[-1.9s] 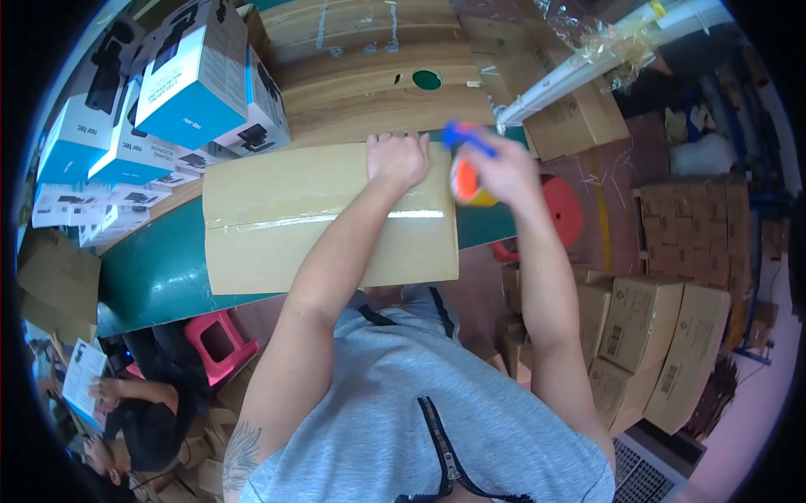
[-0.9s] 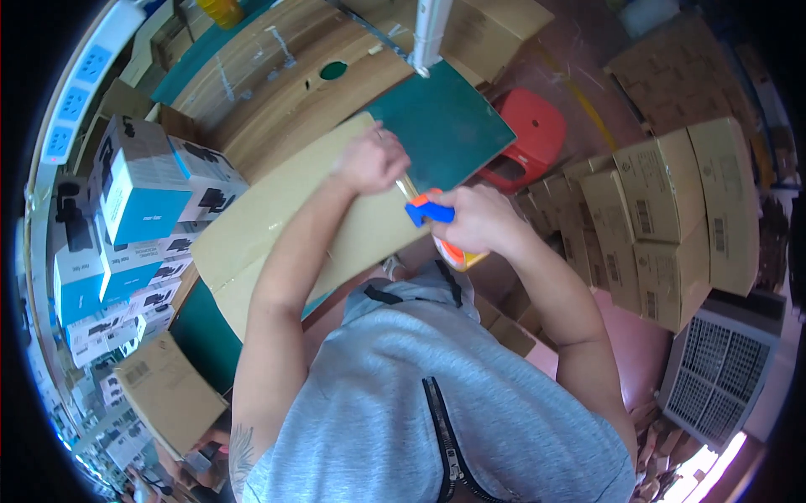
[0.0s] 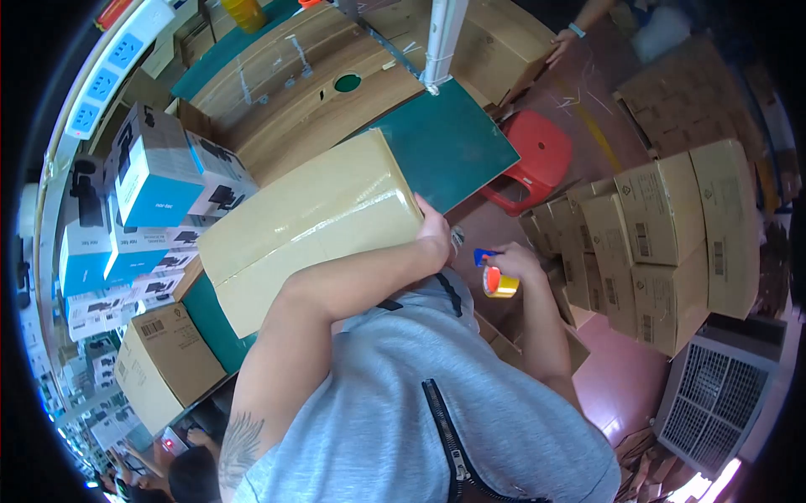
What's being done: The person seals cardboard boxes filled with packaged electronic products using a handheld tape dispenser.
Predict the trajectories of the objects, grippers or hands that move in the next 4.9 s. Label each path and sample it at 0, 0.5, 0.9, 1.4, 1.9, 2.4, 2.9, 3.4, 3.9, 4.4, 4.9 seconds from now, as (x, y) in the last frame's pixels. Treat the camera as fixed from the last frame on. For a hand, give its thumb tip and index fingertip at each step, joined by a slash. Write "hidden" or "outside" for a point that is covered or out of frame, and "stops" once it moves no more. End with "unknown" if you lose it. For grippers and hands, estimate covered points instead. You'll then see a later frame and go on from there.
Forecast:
blue and orange tape dispenser with tape roll: (495, 273) (512, 274) (512, 189) (394, 220) (313, 296) (289, 288) (302, 269) (345, 325) (413, 315) (483, 303) (476, 268)
long brown cardboard box: (311, 230) (315, 228) (317, 233) (352, 188) (328, 191) (328, 191) (328, 191) (358, 188) (359, 186) (380, 175) (380, 166)
left hand: (439, 265)/(431, 235) (423, 151)/(390, 145) (229, 270)/(200, 280) (297, 276)/(284, 258) (289, 265)/(313, 274) (270, 196)/(274, 207) (268, 189)/(263, 194) (304, 177)/(288, 178) (266, 175)/(275, 175) (373, 282)/(357, 244) (283, 174)/(282, 172)
right hand: (490, 265)/(495, 257) (518, 263)/(515, 252) (529, 174)/(507, 175) (423, 208)/(391, 193) (333, 320)/(306, 291) (296, 318)/(286, 274) (305, 294)/(307, 262) (351, 349)/(346, 316) (420, 336)/(424, 319) (488, 310)/(488, 295) (480, 281)/(482, 260)

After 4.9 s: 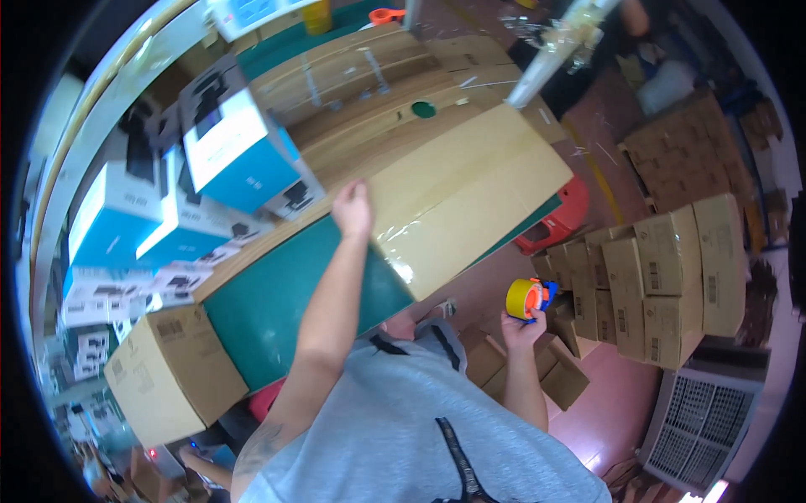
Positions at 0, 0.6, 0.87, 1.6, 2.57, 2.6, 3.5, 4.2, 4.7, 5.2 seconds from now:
blue and orange tape dispenser with tape roll: (530, 297) (580, 303) (569, 247) (601, 354) (676, 277) (677, 277) (622, 263) (433, 282) (300, 307) (300, 389)
long brown cardboard box: (463, 196) (481, 223) (477, 232) (573, 277) (719, 299) (721, 299) (724, 218) hidden hidden hidden
left hand: (365, 184)/(359, 182) (378, 142)/(396, 165) (427, 142)/(428, 145) (529, 245)/(535, 240) (724, 253)/(727, 247) (723, 252)/(728, 247) (742, 284)/(737, 273) (381, 418)/(391, 421) (419, 394)/(428, 394) (394, 416)/(400, 413)
right hand: (536, 308)/(534, 290) (576, 316)/(584, 298) (561, 254)/(564, 240) (585, 361)/(593, 347) (667, 292)/(681, 275) (669, 291)/(682, 274) (629, 264)/(623, 248) (440, 283)/(422, 275) (310, 305)/(299, 304) (300, 382)/(296, 384)

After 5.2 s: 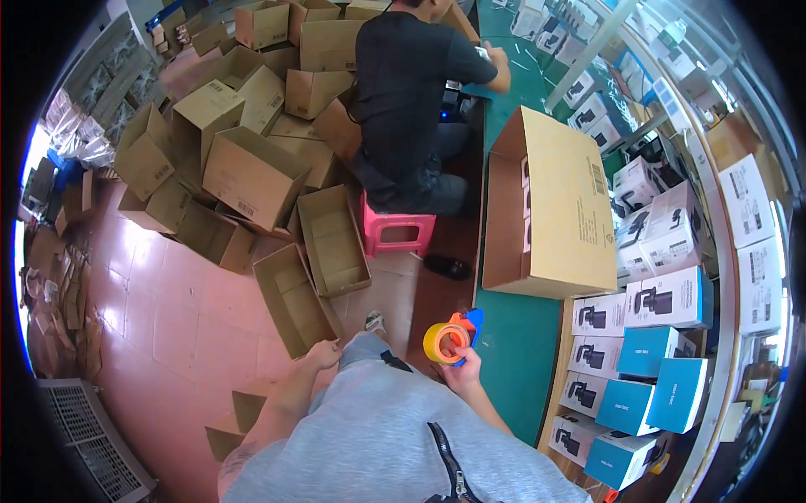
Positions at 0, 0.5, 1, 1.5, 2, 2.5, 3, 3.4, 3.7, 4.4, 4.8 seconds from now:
blue and orange tape dispenser with tape roll: (452, 338) (619, 232) (623, 241) (618, 235) (616, 234) (606, 236) (602, 234) (598, 246) (578, 290) (453, 417) (534, 381)
long brown cardboard box: (550, 207) (550, 207) (548, 206) (548, 206) (545, 207) (546, 207) (542, 205) (543, 211) (524, 240) (500, 274) (508, 270)
left hand: (341, 352)/(337, 354) (335, 319)/(333, 324) (345, 356)/(344, 356) (363, 331)/(362, 331) (364, 331)/(362, 332) (426, 196)/(406, 148) (467, 89)/(445, 84) (429, 281)/(413, 280) (442, 267)/(436, 261) (443, 186)/(451, 178) (488, 242)/(483, 231)
right hand: (460, 348)/(456, 336) (617, 248)/(614, 231) (627, 250)/(625, 232) (621, 244)/(620, 227) (616, 242)/(615, 226) (604, 245)/(604, 236) (601, 243)/(606, 236) (597, 253)/(602, 243) (580, 303)/(590, 282) (445, 429)/(481, 415) (531, 382)/(535, 383)

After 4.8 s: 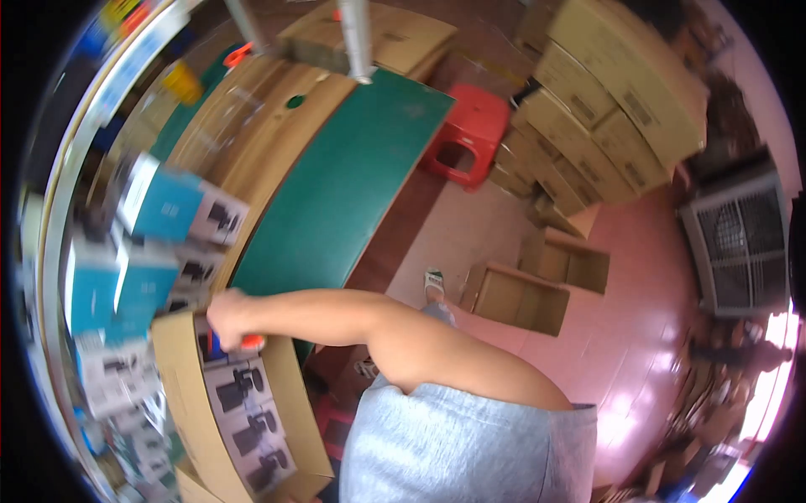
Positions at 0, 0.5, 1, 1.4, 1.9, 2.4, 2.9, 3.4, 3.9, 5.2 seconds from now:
blue and orange tape dispenser with tape roll: (236, 341) (395, 125) (417, 118) (419, 37) (400, 36) (382, 95) (338, 170) (350, 144) (324, 181) (316, 237)
long brown cardboard box: (242, 409) (355, 221) (372, 182) (377, 187) (361, 181) (356, 189) (351, 188) (345, 212) (334, 220) (344, 204)
left hand: (253, 457)/(256, 456) (268, 339)/(271, 341) (358, 241)/(336, 254) (371, 237)/(343, 240) (361, 226)/(320, 220) (344, 236)/(296, 239) (332, 227)/(302, 225) (320, 183)/(320, 182) (307, 217)/(312, 216) (282, 250)/(282, 261)
right hand: (238, 346)/(235, 333) (379, 134)/(387, 126) (426, 101)/(401, 114) (434, 67)/(420, 71) (401, 83)/(374, 87) (392, 94)/(368, 98) (353, 181)/(325, 172) (357, 166)/(347, 165) (344, 176)/(298, 181) (319, 219)/(295, 245)

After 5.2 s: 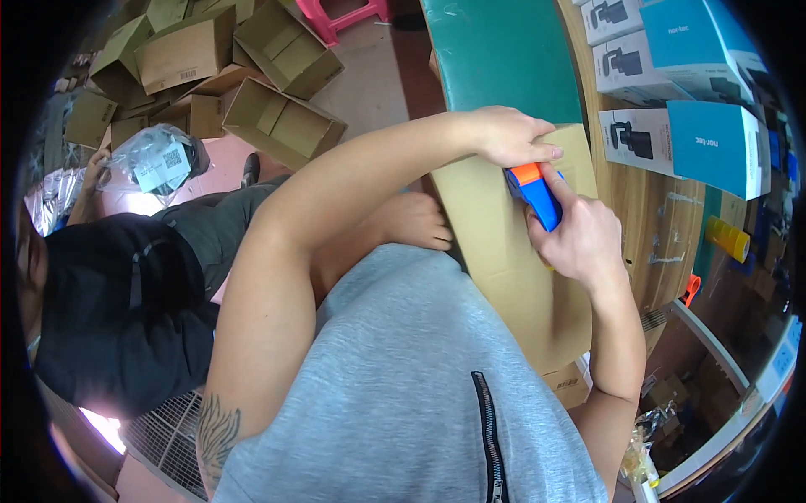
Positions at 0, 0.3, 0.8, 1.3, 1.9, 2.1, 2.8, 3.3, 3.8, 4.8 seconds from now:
blue and orange tape dispenser with tape roll: (535, 197) (535, 202) (539, 203) (552, 246) (561, 276) (554, 272) (556, 314) (559, 344) (556, 377) (557, 372)
long brown cardboard box: (529, 245) (525, 250) (527, 247) (541, 241) (542, 243) (532, 240) (501, 217) (511, 231) (525, 253) (533, 250)
left hand: (560, 154)/(547, 134) (527, 150)/(519, 134) (543, 133)/(522, 139) (548, 130)/(524, 130) (555, 170)/(545, 130) (555, 194)/(555, 145) (533, 192)/(532, 139) (561, 242)/(571, 189) (557, 312)/(584, 281) (553, 343)/(575, 330)
right hand: (546, 223)/(551, 171) (546, 217)/(550, 169) (542, 221)/(547, 168) (557, 252)/(565, 204) (563, 286)/(574, 238) (558, 278)/(567, 233) (550, 339)/(557, 312) (562, 359)/(567, 330) (555, 394)/(568, 363) (558, 376)/(571, 354)

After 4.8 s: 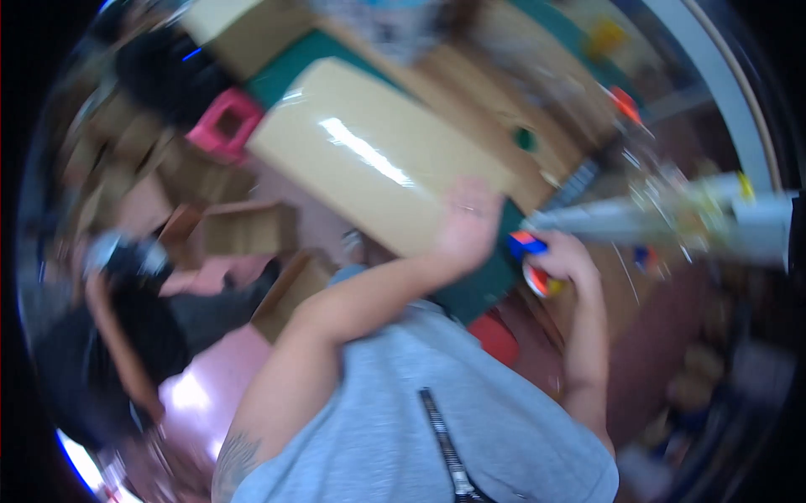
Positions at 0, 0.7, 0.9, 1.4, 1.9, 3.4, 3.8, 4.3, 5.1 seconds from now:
blue and orange tape dispenser with tape roll: (533, 262) (559, 206) (520, 220) (492, 267) (441, 319) (525, 296) (530, 322) (391, 169) (353, 105)
long brown cardboard box: (378, 157) (387, 166) (387, 165) (384, 168) (389, 168) (386, 153) (386, 163) (415, 204) (414, 203)
left hand: (489, 229)/(494, 196) (494, 174)/(487, 156) (498, 173)/(490, 157) (495, 175)/(486, 160) (495, 170)/(486, 152) (548, 209)/(561, 179) (313, 114)/(299, 90) (330, 179)/(345, 141) (344, 177)/(361, 131)
right hand: (534, 262)/(533, 234) (566, 200)/(583, 190) (518, 208)/(536, 196) (489, 265)/(511, 238) (440, 329)/(469, 294) (526, 296)/(517, 294) (539, 317)/(549, 295) (416, 186)/(407, 164) (343, 94)/(385, 94)

